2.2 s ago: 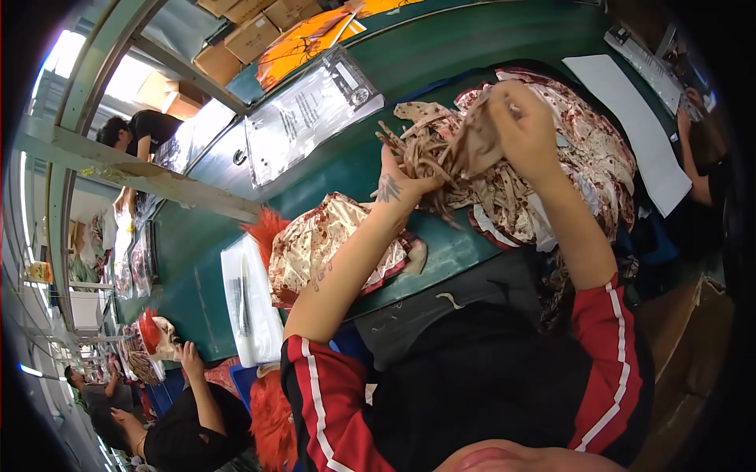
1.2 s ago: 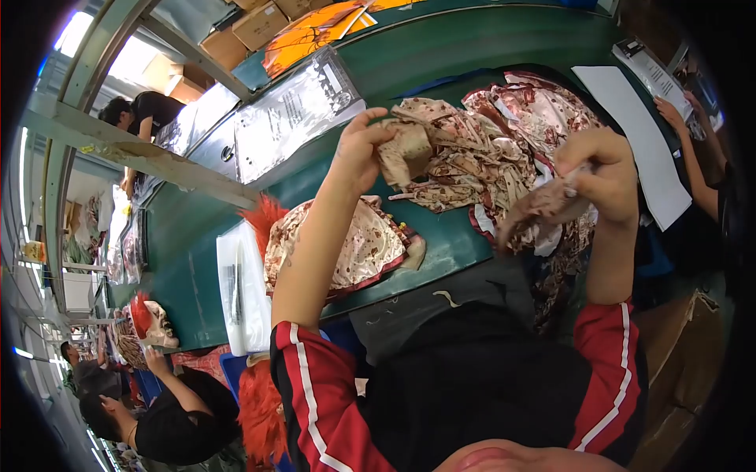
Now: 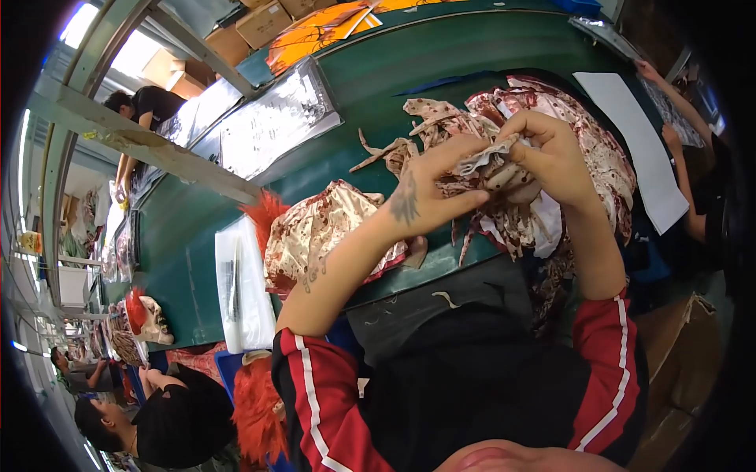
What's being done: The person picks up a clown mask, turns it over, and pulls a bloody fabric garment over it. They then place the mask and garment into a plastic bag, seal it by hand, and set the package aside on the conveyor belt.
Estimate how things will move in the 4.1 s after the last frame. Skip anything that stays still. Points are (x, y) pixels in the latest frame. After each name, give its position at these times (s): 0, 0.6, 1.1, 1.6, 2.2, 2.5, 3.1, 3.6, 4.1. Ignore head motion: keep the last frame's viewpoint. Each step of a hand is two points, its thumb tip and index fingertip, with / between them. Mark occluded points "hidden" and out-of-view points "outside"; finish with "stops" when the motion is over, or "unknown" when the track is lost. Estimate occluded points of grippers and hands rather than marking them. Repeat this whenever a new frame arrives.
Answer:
blood-stained white fabric garment: (325, 234) (325, 234) (325, 234) (325, 234) (365, 227) (364, 224) (365, 220) (371, 203) (389, 209)
blood-spattered beige glove: (494, 175) (484, 171) (476, 171) (379, 205) hidden hidden hidden hidden hidden
blood-spattered beige glove: (478, 175) (476, 183) (471, 180) (378, 216) hidden hidden hidden hidden hidden
left hand: (480, 184)/(490, 150) (463, 152)/(480, 166) (502, 188)/(502, 156) (367, 244)/(340, 217) (345, 193)/(318, 181) (367, 195)/(339, 180) (354, 214)/(307, 186) (395, 230)/(373, 202) (428, 291)/(419, 244)
right hand: (501, 158)/(490, 126) (469, 170)/(454, 129) (464, 163)/(451, 140) (406, 156)/(401, 151) (377, 172)/(367, 155) (370, 192)/(361, 179) (374, 209)/(360, 185) (374, 212)/(360, 184) (382, 194)/(367, 162)

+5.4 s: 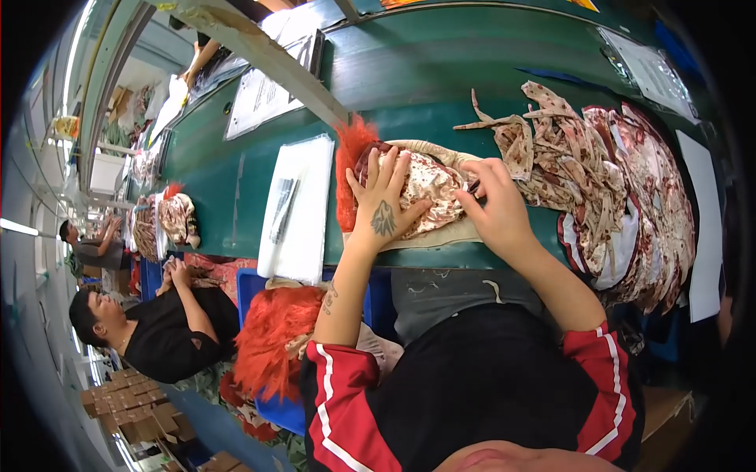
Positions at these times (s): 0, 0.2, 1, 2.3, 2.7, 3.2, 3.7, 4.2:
clear plastic zip bag: hidden hidden (297, 203) (376, 178) (422, 194) (410, 196) (410, 204) (406, 204)
left hand: (422, 202)/(404, 158) (417, 204)/(402, 161) (311, 209)/(305, 195) (394, 185)/(393, 195) (492, 234)/(484, 215) (487, 233)/(475, 210) (464, 226)/(467, 228) (481, 230)/(477, 238)
right hand: (465, 195)/(465, 171) (569, 297)/(482, 264) (670, 289)/(636, 371) (476, 208)/(450, 188) (486, 200)/(478, 178) (479, 207)/(464, 189) (480, 215)/(465, 201) (473, 225)/(468, 214)

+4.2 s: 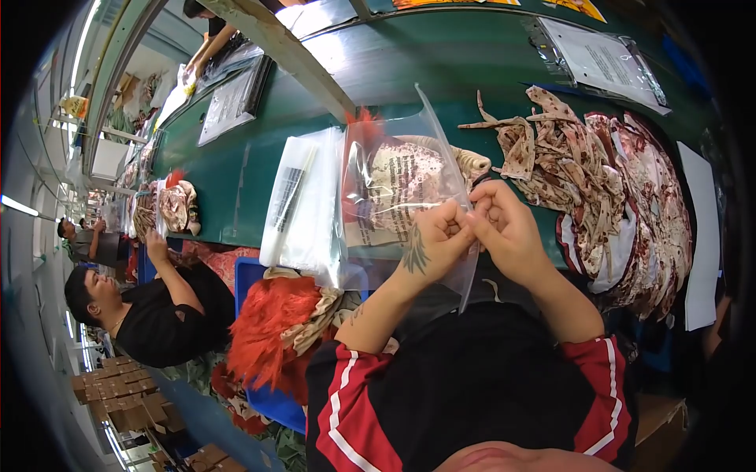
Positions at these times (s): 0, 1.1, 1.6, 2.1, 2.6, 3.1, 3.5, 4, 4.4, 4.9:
clear plastic zip bag: (404, 198) (421, 207) (423, 180) (387, 212) (359, 203) (326, 182) (308, 231) (324, 228) (283, 242) (289, 233)
left hand: (478, 228)/(474, 235) (462, 222)/(444, 243) (355, 183)/(333, 216) (520, 263)/(519, 257) (482, 261)/(478, 259) (478, 263)/(473, 262) (487, 264)/(480, 260) (467, 281)/(462, 278) (420, 221)/(413, 216) (346, 230)/(341, 220)
right hand: (470, 222)/(466, 210) (484, 248)/(477, 232) (484, 224)/(471, 160) (353, 225)/(325, 201) (287, 213)/(276, 192) (246, 217)/(233, 187) (271, 217)/(254, 192) (264, 246)/(240, 220) (258, 262)/(230, 232) (290, 211)/(269, 200)

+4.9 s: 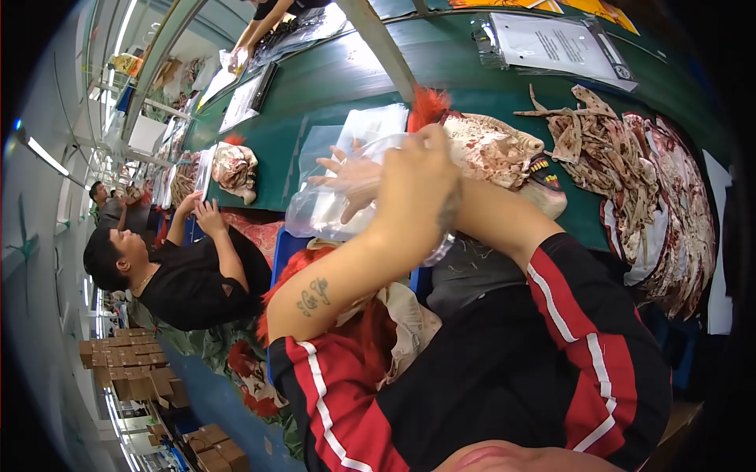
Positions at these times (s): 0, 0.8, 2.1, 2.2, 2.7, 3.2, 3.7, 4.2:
clown mask with red hair: (494, 159) (494, 159) (524, 126) (524, 124) (507, 169) (481, 142) (476, 147) (463, 164)
blood-stained white fabric garment: (490, 150) (490, 150) (548, 134) (544, 143) (512, 175) (474, 142) (473, 146) (454, 164)
clear plastic zip bag: (354, 189) (385, 161) (392, 162) (401, 153) (427, 131) (448, 118) (456, 136) (482, 163)
left hand: (432, 170)/(428, 162) (380, 131)/(383, 130) (385, 118)/(396, 103) (396, 109)/(405, 93) (504, 129)/(522, 100) (497, 168)/(505, 130) (484, 211)/(484, 195) (544, 247)/(539, 222)
right hand: (348, 180)/(329, 164) (462, 124)/(450, 118) (539, 110)/(523, 93) (537, 112)/(522, 93) (470, 119)/(468, 99) (456, 113)/(462, 98) (459, 106)/(447, 91) (444, 121)/(441, 111)

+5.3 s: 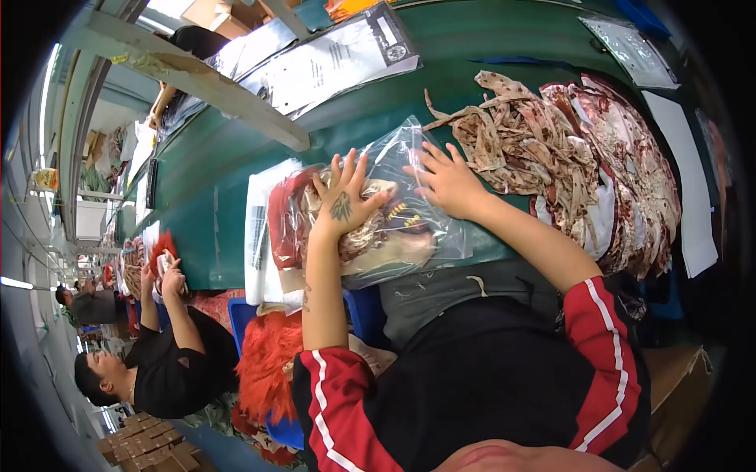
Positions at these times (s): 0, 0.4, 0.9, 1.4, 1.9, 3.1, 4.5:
blood-stained white fabric garment: (357, 224) (357, 224) (357, 224) (357, 224) (357, 224) (325, 217) (326, 215)
left hand: (392, 196)/(364, 157) (419, 130)/(406, 115) (421, 134)/(416, 117) (410, 122)/(407, 119) (397, 117)/(398, 126) (402, 119)/(402, 126) (405, 124)/(407, 127)
right hand: (422, 184)/(409, 163) (427, 186)/(415, 173) (445, 155)/(443, 140) (434, 150)/(445, 127) (434, 154)/(438, 161) (407, 123)/(415, 132) (416, 127)/(420, 131)

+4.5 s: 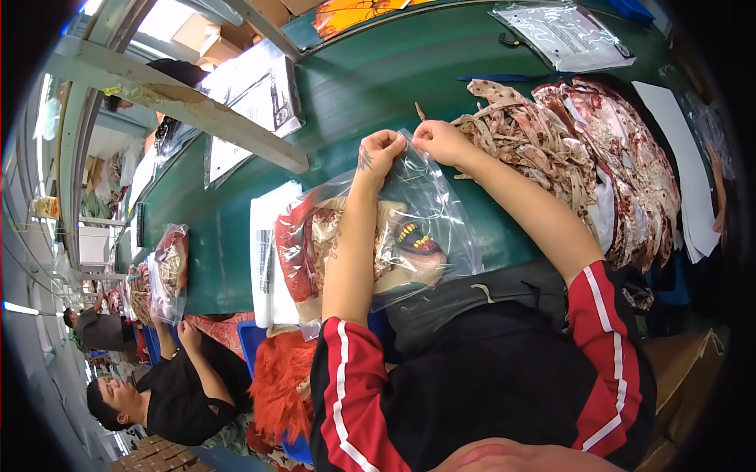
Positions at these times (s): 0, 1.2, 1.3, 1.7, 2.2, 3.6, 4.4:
left hand: (402, 140)/(404, 144) (395, 133)/(399, 135) (394, 133)/(398, 135) (393, 132)/(397, 132) (393, 132)/(396, 132) (370, 118)/(373, 119) (380, 115)/(381, 115)
right hand: (413, 142)/(417, 146) (401, 141)/(404, 146) (400, 141)/(403, 146) (402, 136)/(404, 142) (402, 138)/(406, 142) (433, 180)/(437, 185) (481, 259)/(485, 265)

